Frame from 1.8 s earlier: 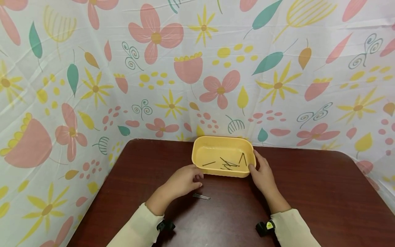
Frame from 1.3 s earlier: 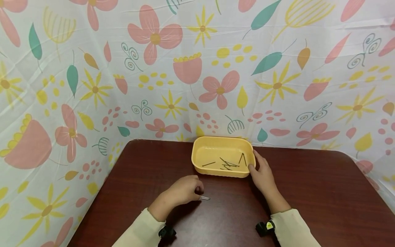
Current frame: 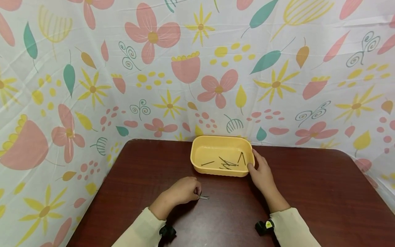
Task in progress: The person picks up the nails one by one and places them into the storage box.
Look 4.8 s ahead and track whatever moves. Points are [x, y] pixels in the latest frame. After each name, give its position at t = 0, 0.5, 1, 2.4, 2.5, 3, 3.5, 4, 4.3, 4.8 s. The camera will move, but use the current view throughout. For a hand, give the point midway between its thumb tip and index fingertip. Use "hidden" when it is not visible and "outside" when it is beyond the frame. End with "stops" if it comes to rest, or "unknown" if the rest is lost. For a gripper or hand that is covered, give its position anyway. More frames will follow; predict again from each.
thin metal nail: [204, 196] [204, 198] [204, 198] [206, 159] [207, 158] [205, 152] [213, 152] stops
left hand: [203, 197] [204, 197] [203, 196] [208, 163] [208, 161] [207, 155] [209, 150] [209, 150] [209, 152] [208, 164]

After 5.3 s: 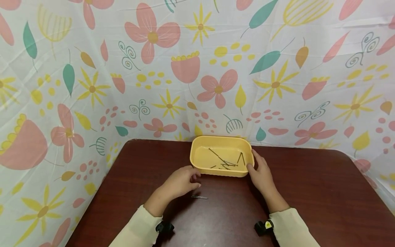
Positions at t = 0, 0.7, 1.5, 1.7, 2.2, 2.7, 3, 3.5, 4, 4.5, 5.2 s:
thin metal nail: [200, 197] [200, 197] [202, 197] [202, 198] [202, 197] [201, 194] [202, 192] [202, 179] [201, 165] [202, 156] [202, 150]
left hand: [207, 181] [204, 196] [203, 197] [203, 197] [203, 197] [203, 194] [203, 190] [203, 182] [204, 169] [205, 160] [206, 153]

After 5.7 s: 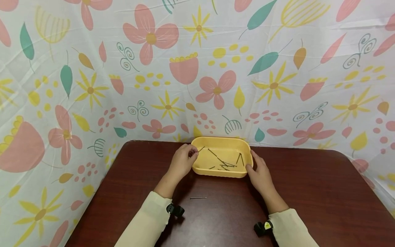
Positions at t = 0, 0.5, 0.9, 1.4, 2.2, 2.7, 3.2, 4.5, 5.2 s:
thin metal nail: [201, 150] [206, 159] stops
left hand: [205, 153] [205, 148] [206, 149] [207, 157] [206, 191] [203, 197] [201, 198] [202, 199] [203, 192]

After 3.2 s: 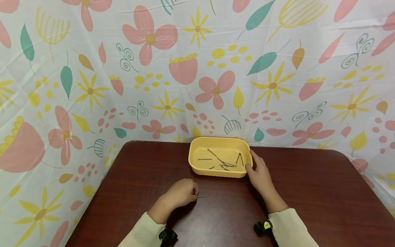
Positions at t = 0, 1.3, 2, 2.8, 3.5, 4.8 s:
thin metal nail: [200, 197] [201, 196] [200, 191] [201, 171] [201, 158] [205, 168]
left hand: [201, 197] [201, 199] [203, 192] [203, 175] [205, 161] [210, 148]

